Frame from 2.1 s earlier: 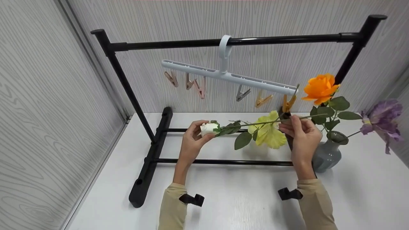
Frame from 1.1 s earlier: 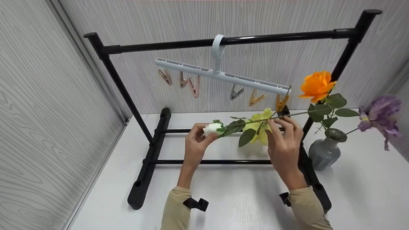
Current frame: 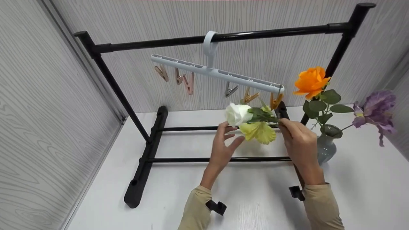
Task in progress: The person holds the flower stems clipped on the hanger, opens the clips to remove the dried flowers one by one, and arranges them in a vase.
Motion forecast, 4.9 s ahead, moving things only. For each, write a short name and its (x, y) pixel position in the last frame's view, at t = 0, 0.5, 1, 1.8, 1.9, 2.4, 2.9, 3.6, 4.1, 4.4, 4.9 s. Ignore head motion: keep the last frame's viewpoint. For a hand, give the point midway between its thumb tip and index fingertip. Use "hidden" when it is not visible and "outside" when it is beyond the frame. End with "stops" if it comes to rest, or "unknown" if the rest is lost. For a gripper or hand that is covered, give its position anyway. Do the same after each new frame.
white rose with leafy stem: (253, 115) (315, 108) (371, 98) (349, 89) (351, 89) stops
yellow flower with thin stem: (259, 130) (259, 130) (268, 128) (273, 128) (273, 128) (272, 129) (271, 129) (273, 134) (272, 138) (272, 138) (264, 136)
orange clothespin: (275, 101) (275, 101) (275, 101) (275, 101) (275, 101) (275, 101) (278, 101) (282, 102) (281, 103) (282, 102) (284, 99)
left hand: (236, 124) (247, 129) (245, 128) (247, 129) (246, 129) (245, 128) (246, 125) (256, 125) (259, 127) (259, 128) (251, 125)
right hand: (276, 119) (305, 112) (340, 98) (324, 111) (326, 116) (312, 118) (272, 103) (271, 100) (269, 100) (269, 99) (264, 97)

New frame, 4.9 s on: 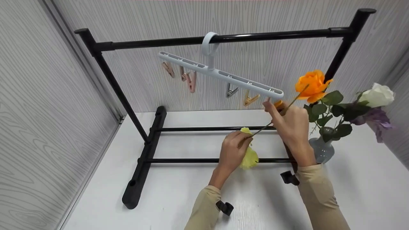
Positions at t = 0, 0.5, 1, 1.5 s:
orange clothespin: (279, 105) (275, 93) stops
left hand: (250, 134) (242, 132) (244, 133) (236, 135)
right hand: (264, 105) (271, 112) (286, 109) (295, 113)

